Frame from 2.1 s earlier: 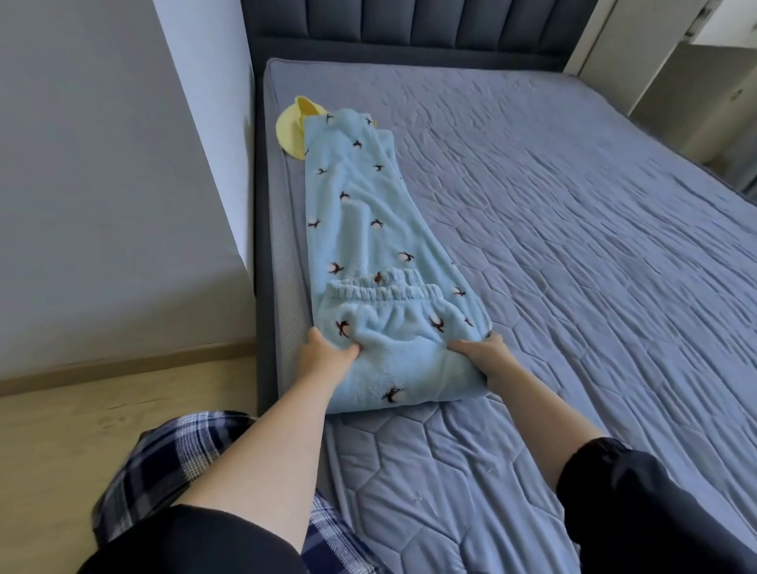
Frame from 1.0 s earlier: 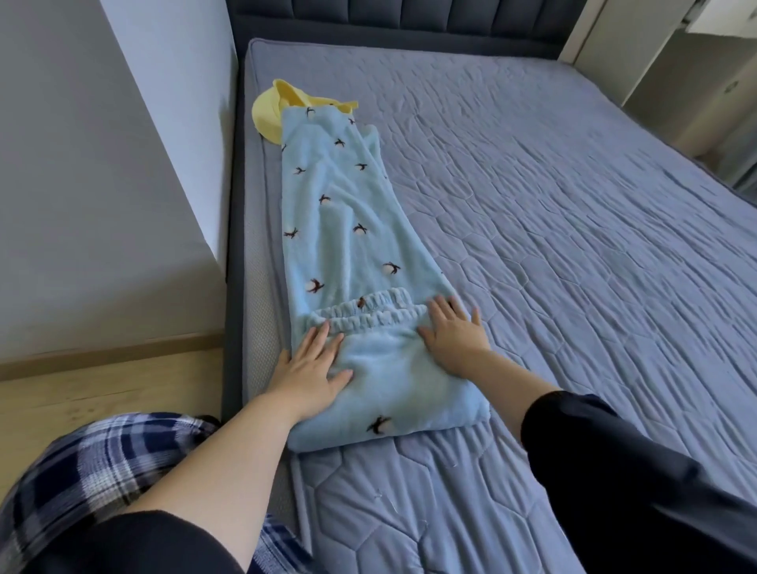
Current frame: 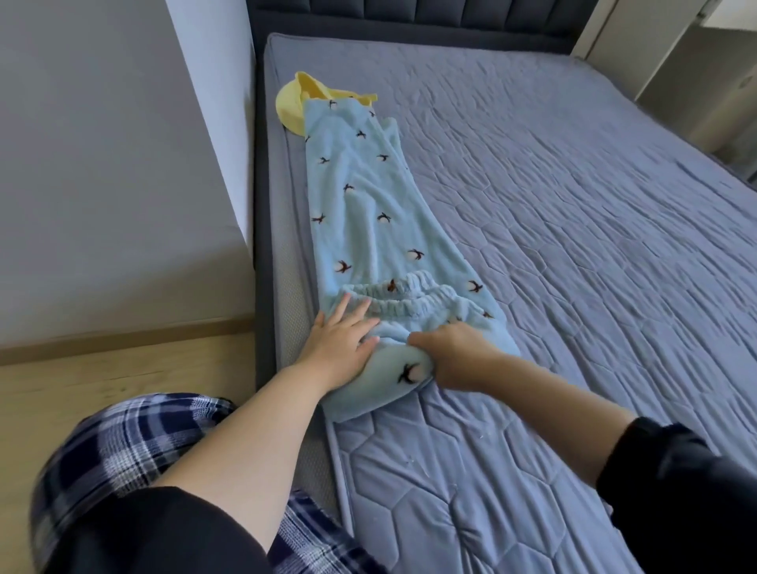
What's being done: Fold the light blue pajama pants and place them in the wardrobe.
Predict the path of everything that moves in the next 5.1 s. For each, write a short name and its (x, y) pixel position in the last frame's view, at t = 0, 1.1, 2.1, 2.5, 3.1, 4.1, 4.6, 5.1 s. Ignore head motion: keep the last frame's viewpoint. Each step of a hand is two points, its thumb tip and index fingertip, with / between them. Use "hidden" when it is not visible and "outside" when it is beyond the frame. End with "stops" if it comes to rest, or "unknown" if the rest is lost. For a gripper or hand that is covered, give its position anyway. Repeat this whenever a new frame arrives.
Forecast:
light blue pajama pants: (388, 284) (404, 302) (401, 298) (399, 307) (423, 334) (401, 309) (279, 228) outside
left hand: (376, 331)/(379, 313) (366, 316)/(349, 305) (365, 305)/(365, 281) (360, 289)/(376, 324) (348, 291)/(374, 322) (367, 313)/(364, 321) (260, 206)/(244, 188) outside
right hand: (426, 369)/(414, 350) (439, 275)/(469, 249) (434, 384)/(403, 331) (435, 346)/(429, 333) (427, 264)/(417, 262) (427, 262)/(444, 243) (319, 181)/(327, 77) outside

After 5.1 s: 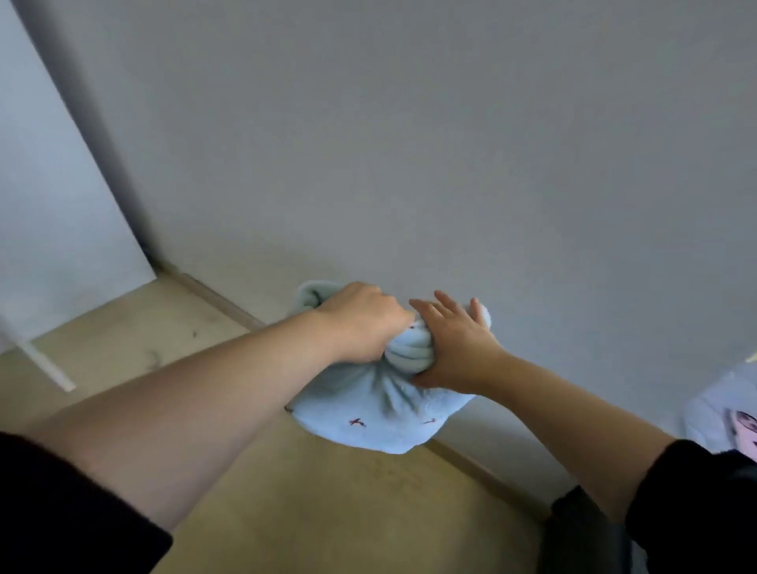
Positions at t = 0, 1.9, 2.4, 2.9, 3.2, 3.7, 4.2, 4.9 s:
white wardrobe door with black knob: (59, 178) (59, 178) (59, 178) (59, 178) (59, 178) (59, 178) (59, 178) outside

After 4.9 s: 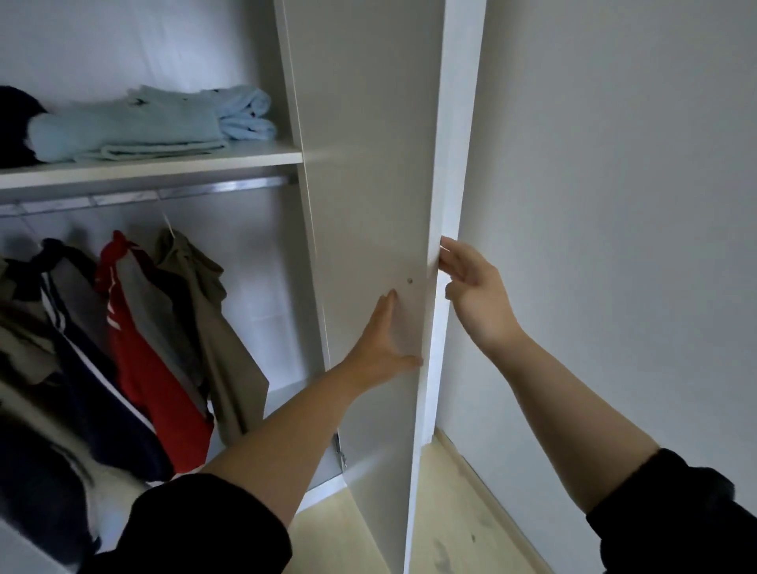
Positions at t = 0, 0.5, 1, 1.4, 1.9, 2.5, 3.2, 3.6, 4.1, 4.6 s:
white wardrobe door with black knob: (378, 260) (303, 283) (245, 257) (268, 238) (272, 239) (279, 238) stops
left hand: (423, 358)/(389, 292) (290, 371)/(284, 368) (153, 342)/(151, 331) (144, 312)/(146, 305) (143, 308)/(145, 307) outside outside outside (45, 279)/(47, 287) (72, 254)/(70, 260)
right hand: (454, 294)/(427, 242) (281, 308)/(274, 305) (120, 278)/(112, 290) (121, 254)/(112, 259) (116, 251)/(108, 255) outside outside outside (83, 259)/(84, 251) (121, 252)/(113, 254)

